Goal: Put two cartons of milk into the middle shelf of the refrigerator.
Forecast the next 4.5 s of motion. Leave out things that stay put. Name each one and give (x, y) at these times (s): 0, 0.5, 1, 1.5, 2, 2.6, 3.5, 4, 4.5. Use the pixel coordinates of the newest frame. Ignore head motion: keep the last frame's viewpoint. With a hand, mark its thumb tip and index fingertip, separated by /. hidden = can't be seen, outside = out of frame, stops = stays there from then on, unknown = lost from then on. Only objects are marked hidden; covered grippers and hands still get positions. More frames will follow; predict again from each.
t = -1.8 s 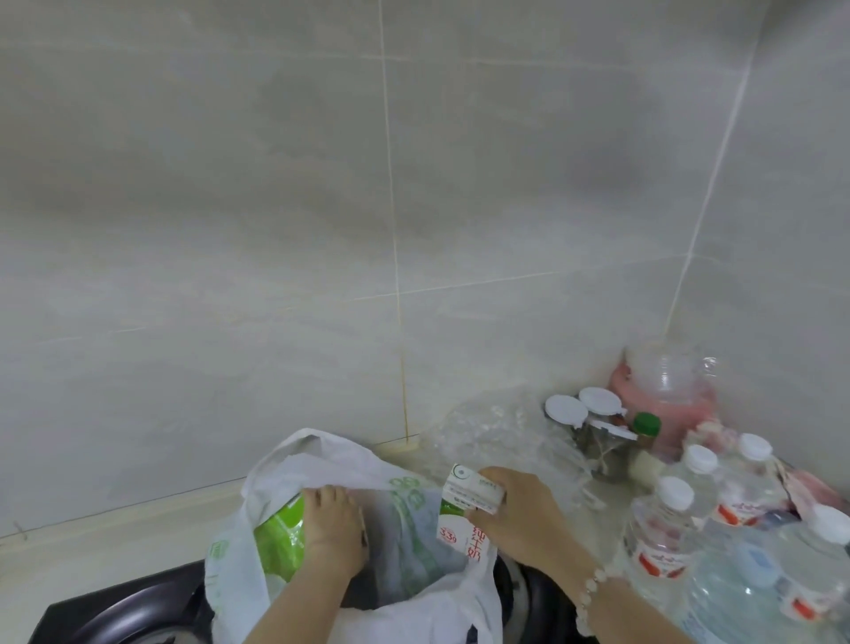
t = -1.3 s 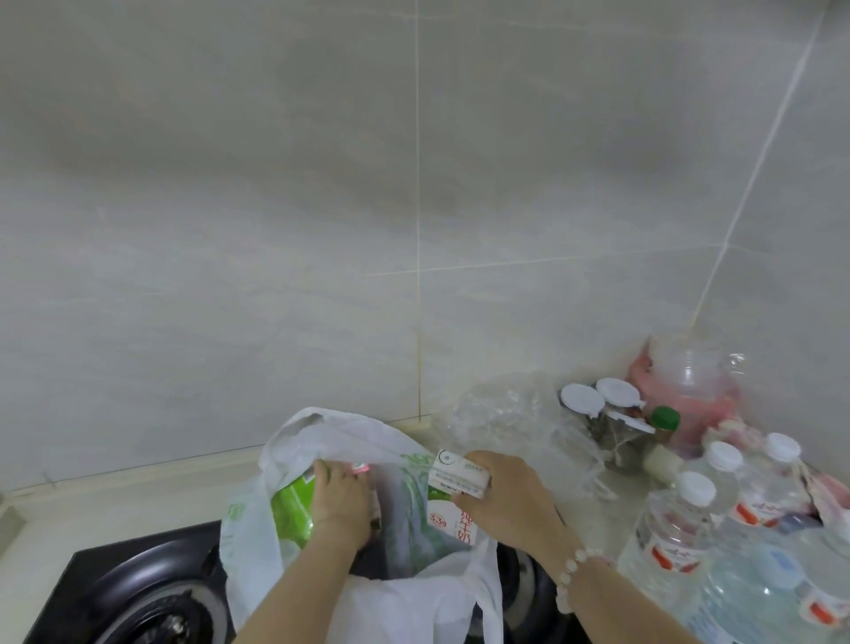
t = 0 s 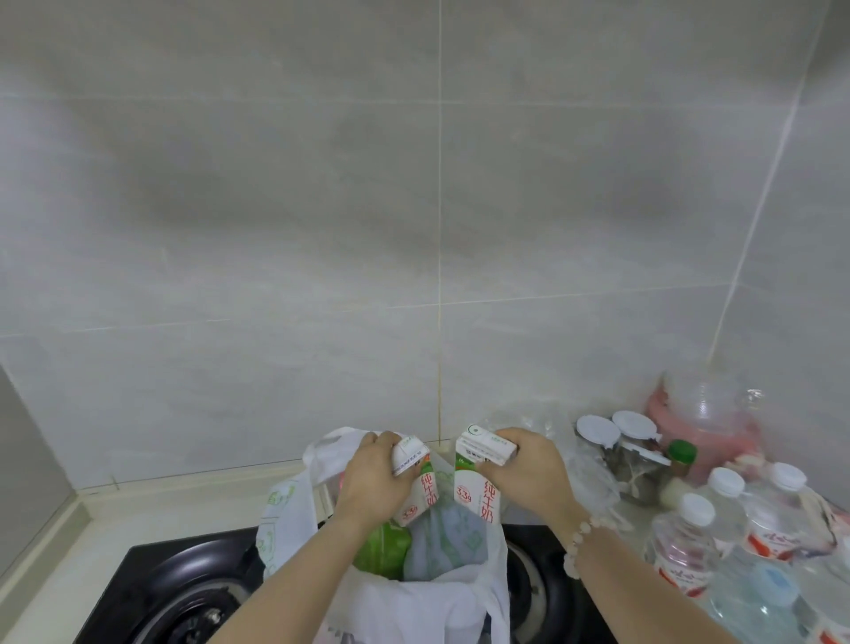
white and green milk carton: (479, 474) (380, 460) outside hidden hidden hidden hidden hidden hidden
white and green milk carton: (414, 481) (276, 493) outside hidden hidden hidden hidden hidden hidden
left hand: (422, 455)/(406, 436) (293, 451)/(269, 440) outside unknown
right hand: (481, 465)/(478, 452) (370, 445)/(372, 430) outside unknown

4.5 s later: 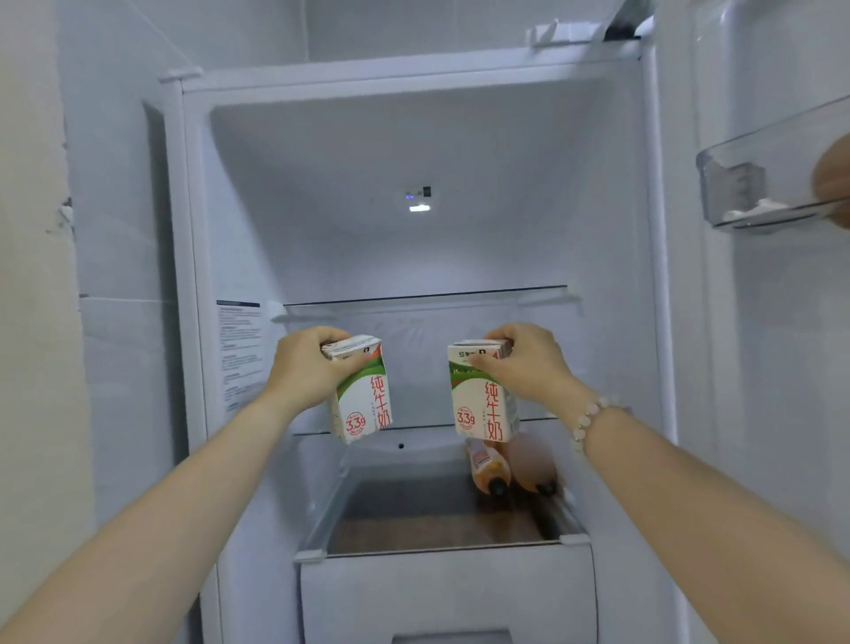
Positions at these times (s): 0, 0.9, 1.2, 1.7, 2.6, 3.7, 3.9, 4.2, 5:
white and green milk carton: (482, 390) (482, 379) (479, 382) (486, 378) (502, 360) (497, 352) (495, 356) (495, 356) hidden
white and green milk carton: (360, 390) (400, 384) (401, 386) (404, 384) (416, 383) (417, 380) (419, 379) (448, 375) (517, 362)
left hand: (372, 350)/(357, 345) (411, 357)/(405, 350) (411, 365)/(406, 330) (398, 399)/(408, 334) (395, 405)/(402, 354) (409, 390)/(420, 336) (413, 394)/(425, 337) (436, 394)/(447, 338) (510, 377)/(514, 330)
right hand: (473, 352)/(481, 342) (476, 352)/(484, 346) (479, 365)/(467, 336) (494, 383)/(460, 361) (492, 357)/(485, 355) (491, 355)/(483, 354) (500, 335)/(497, 339) (513, 343)/(510, 353) (522, 383)/(520, 377)

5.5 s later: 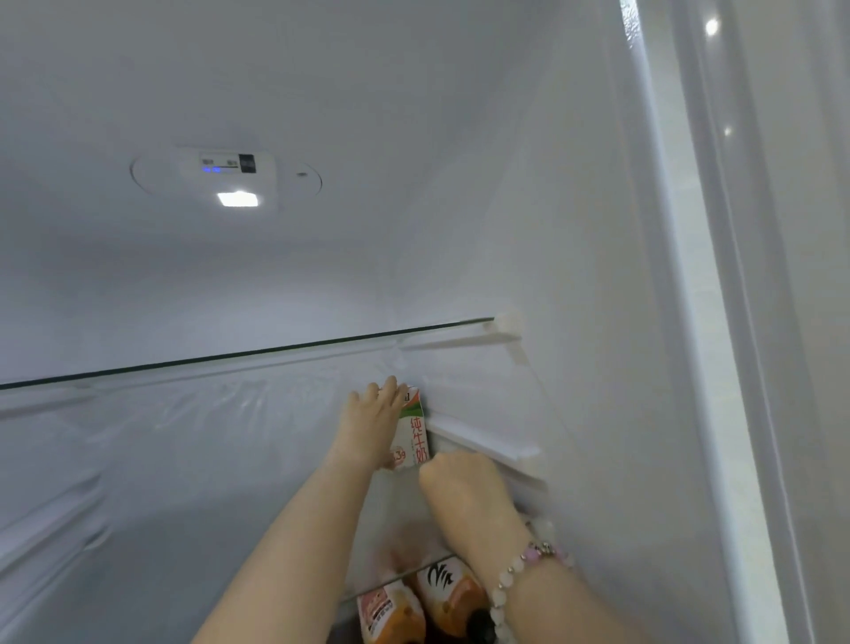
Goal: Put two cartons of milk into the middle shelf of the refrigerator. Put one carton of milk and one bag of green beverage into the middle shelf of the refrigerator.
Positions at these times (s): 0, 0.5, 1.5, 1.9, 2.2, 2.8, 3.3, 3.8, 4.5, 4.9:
left hand: (403, 448)/(402, 375) (330, 494)/(323, 423) unknown
right hand: (438, 471)/(428, 457) (418, 471)/(407, 423) unknown

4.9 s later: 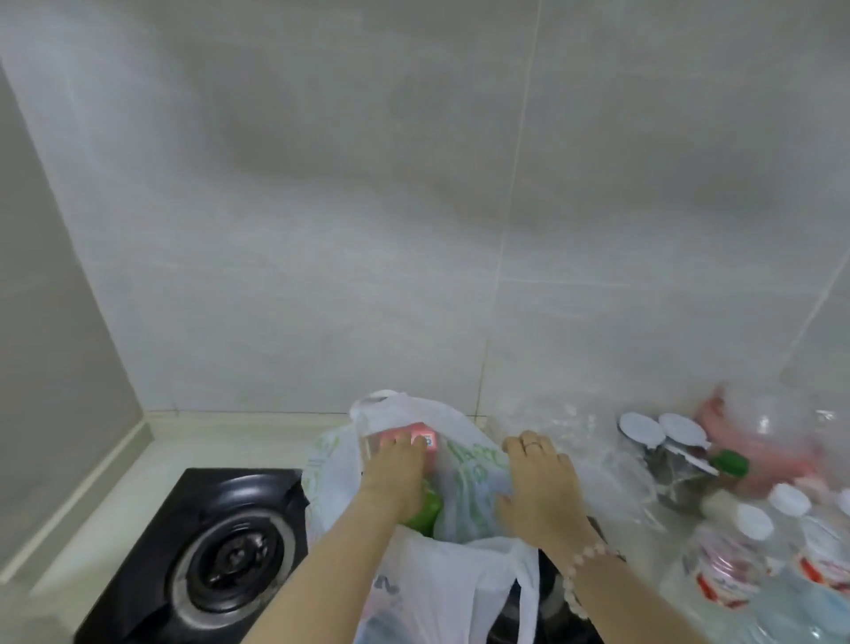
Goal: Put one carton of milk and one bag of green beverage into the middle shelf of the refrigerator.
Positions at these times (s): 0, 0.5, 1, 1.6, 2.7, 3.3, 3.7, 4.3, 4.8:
green drink pouch with spout: (425, 511) (425, 511) (416, 493) (470, 439) (510, 445) (510, 459) (492, 419) (285, 327) hidden
blue and white milk carton: hidden hidden hidden (390, 479) (382, 475) (386, 461) (393, 435) (70, 412) hidden
left hand: (409, 476)/(418, 438) (380, 471)/(372, 431) (382, 473)/(385, 466) (457, 388)/(449, 393) (383, 501)/(360, 470) (375, 473)/(363, 439) (390, 454)/(381, 414) (94, 364)/(24, 379) unknown
right hand: (499, 534)/(506, 481) (461, 450)/(465, 418) (465, 471)/(464, 434) (442, 459)/(470, 411) (495, 462)/(507, 460) (495, 479)/(508, 468) (479, 436)/(488, 432) (267, 348)/(287, 336) unknown

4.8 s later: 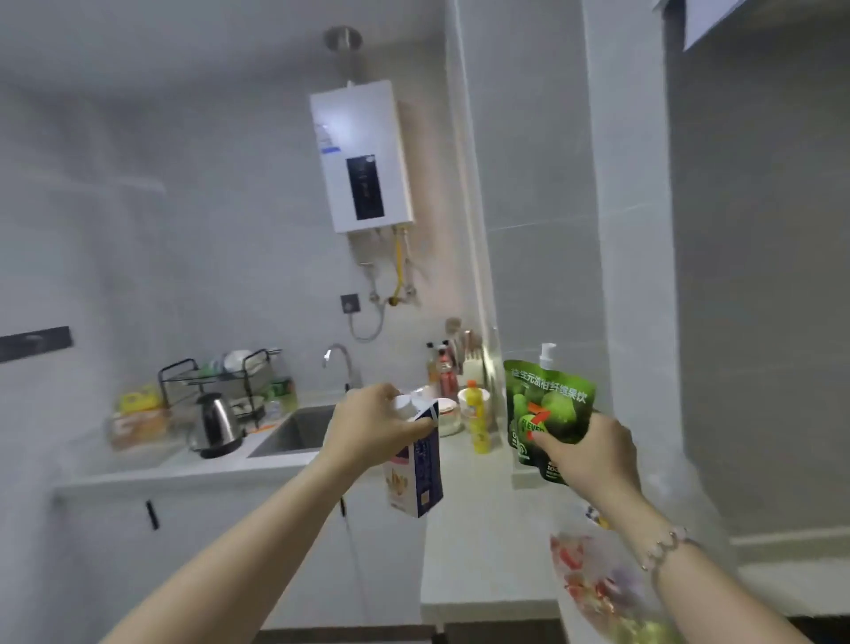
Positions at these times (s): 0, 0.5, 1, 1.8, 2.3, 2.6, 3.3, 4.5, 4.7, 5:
green drink pouch with spout: (547, 416) outside hidden hidden hidden hidden hidden hidden hidden hidden
right hand: (530, 431)/(547, 429) outside unknown

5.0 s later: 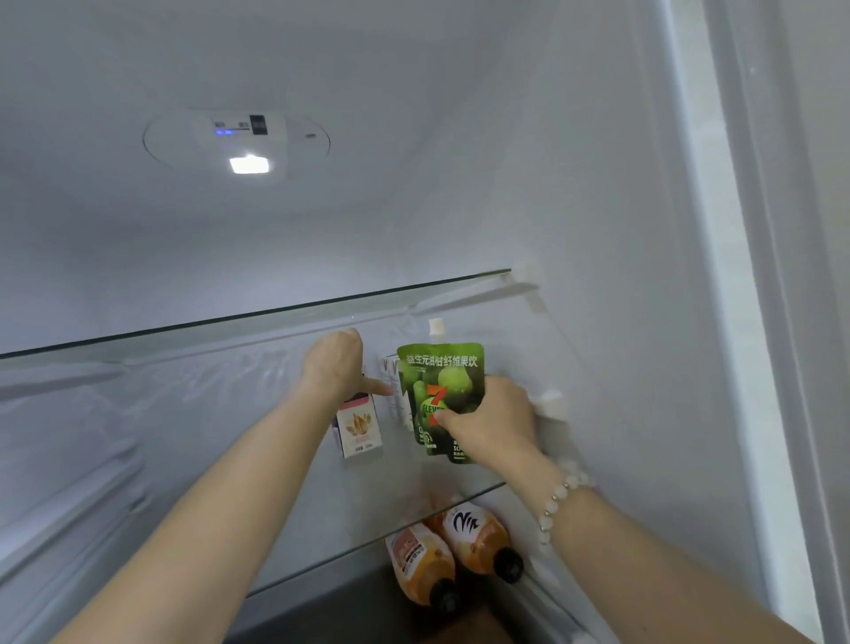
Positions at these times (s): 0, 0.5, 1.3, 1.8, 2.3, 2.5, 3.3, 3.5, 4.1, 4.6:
green drink pouch with spout: (442, 398) (454, 400) (426, 405) (334, 423) (298, 416) (315, 407) (306, 410) stops
blue and white milk carton: (356, 414) (373, 399) stops
left hand: (392, 387)/(346, 356) (373, 410)/(363, 357) (400, 408)/(391, 345) (325, 433)/(312, 413) (292, 425)/(274, 404) (308, 415)/(283, 393) (267, 467)/(247, 427) (269, 471)/(252, 431) outside unknown
right hand: (435, 408)/(449, 398) (441, 407)/(454, 405) (421, 419)/(443, 396) (402, 446)/(408, 404) (391, 436)/(379, 397) (396, 433)/(387, 396) (401, 437)/(405, 421) (396, 492)/(386, 442) outside unknown

